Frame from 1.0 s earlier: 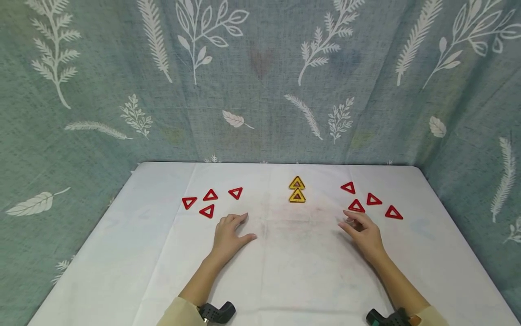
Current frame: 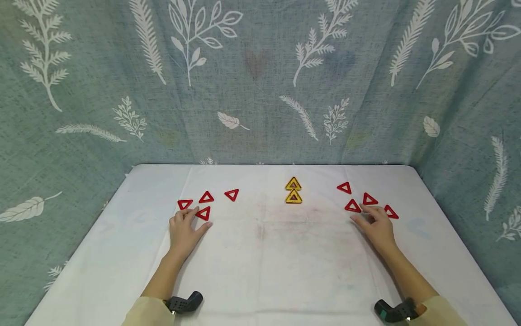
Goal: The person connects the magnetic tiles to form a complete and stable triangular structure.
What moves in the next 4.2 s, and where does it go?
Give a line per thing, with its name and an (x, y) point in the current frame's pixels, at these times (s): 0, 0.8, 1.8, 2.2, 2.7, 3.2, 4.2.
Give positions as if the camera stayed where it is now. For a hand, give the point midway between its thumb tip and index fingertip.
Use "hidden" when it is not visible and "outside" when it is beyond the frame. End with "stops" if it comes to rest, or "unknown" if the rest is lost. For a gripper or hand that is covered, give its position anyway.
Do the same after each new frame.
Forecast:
red and yellow triangular magnetic tile: (204, 214) (212, 220) (221, 226) (229, 227) (246, 229) (260, 232) (282, 234)
red and yellow triangular magnetic tile: (353, 206) (352, 206) (342, 217) (338, 222) (332, 228) (325, 232) (311, 235)
left hand: (195, 215) (203, 220) (212, 227) (220, 227) (238, 230) (252, 233) (275, 236)
right hand: (345, 210) (340, 205) (330, 216) (326, 221) (320, 226) (312, 231) (298, 236)

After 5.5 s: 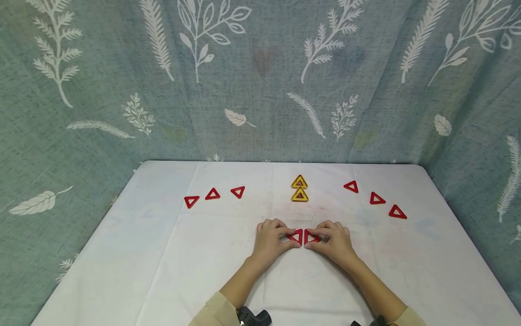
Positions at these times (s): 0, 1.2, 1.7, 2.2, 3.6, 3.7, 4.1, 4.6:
red and yellow triangular magnetic tile: (397, 212) (397, 212) (397, 212) (397, 212) (396, 214) (396, 214) (393, 218) (387, 226)
right hand: (297, 237) (314, 233) (338, 233) (366, 227) (383, 213) (383, 214) (379, 217) (373, 224)

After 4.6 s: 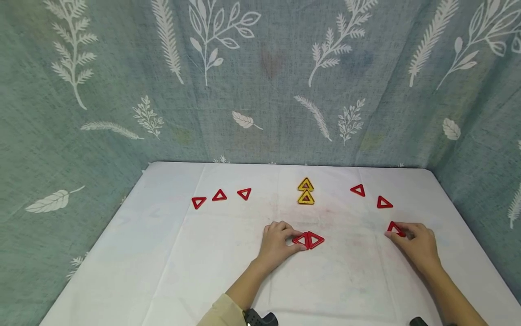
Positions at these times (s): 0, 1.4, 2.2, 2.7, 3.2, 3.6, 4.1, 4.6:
red and yellow triangular magnetic tile: (395, 230) (364, 242) (342, 250) (330, 251) (323, 248) stops
right hand: (380, 228) (351, 242) (330, 251) (318, 251) (312, 251) (311, 245) stops

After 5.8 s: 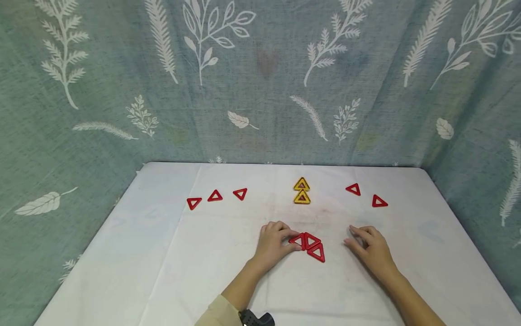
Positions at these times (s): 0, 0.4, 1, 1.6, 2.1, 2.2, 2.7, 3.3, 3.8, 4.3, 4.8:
red and yellow triangular magnetic tile: (379, 202) (379, 202) (379, 202) (378, 202) (373, 205) (373, 206) (365, 211) (358, 219) (349, 225) (337, 230) (324, 237)
right hand: (338, 234) (355, 226) (369, 209) (368, 202) (365, 206) (365, 207) (357, 211) (349, 219) (341, 225) (329, 230) (316, 237)

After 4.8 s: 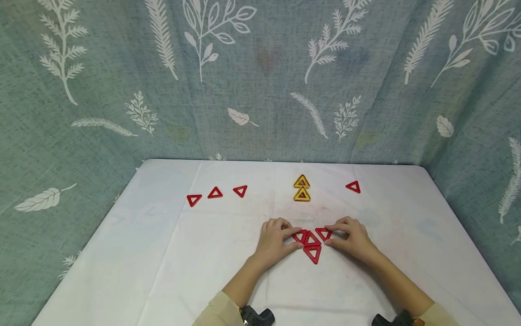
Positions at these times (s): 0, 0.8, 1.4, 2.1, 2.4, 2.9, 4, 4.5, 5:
red and yellow triangular magnetic tile: (311, 239) (309, 237) (308, 240) (305, 241) (305, 241) (304, 240) (305, 242) (304, 243) (301, 245)
red and yellow triangular magnetic tile: (313, 253) (308, 251) (303, 252) (301, 253) (302, 253) (303, 253) (306, 254) (310, 250) (313, 244)
red and yellow triangular magnetic tile: (324, 234) (320, 235) (320, 241) (318, 241) (315, 239) (311, 237) (307, 237) (304, 236) (299, 239)
right hand: (315, 234) (310, 235) (312, 241) (314, 242) (311, 239) (302, 240) (296, 251) (300, 248) (306, 244)

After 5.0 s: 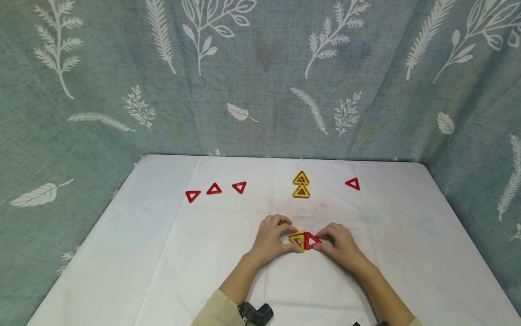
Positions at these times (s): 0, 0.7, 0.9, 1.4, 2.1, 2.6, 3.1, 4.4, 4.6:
red and yellow triangular magnetic tile: (298, 241) (297, 238) (298, 238) (296, 236) (299, 222) (301, 211) stops
red and yellow triangular magnetic tile: (300, 242) (299, 240) (299, 240) (298, 237) (300, 223) (301, 212) (302, 207) stops
red and yellow triangular magnetic tile: (312, 241) (309, 237) (304, 237) (301, 235) (302, 221) (303, 209) stops
red and yellow triangular magnetic tile: (298, 235) (297, 233) (298, 233) (296, 232) (297, 220) (299, 209) stops
left hand: (288, 240) (288, 237) (289, 236) (284, 236) (285, 223) (287, 212) (287, 206) (255, 201) (246, 197)
right hand: (305, 241) (300, 237) (296, 237) (295, 237) (296, 225) (297, 213) (298, 209) (325, 201) (333, 197)

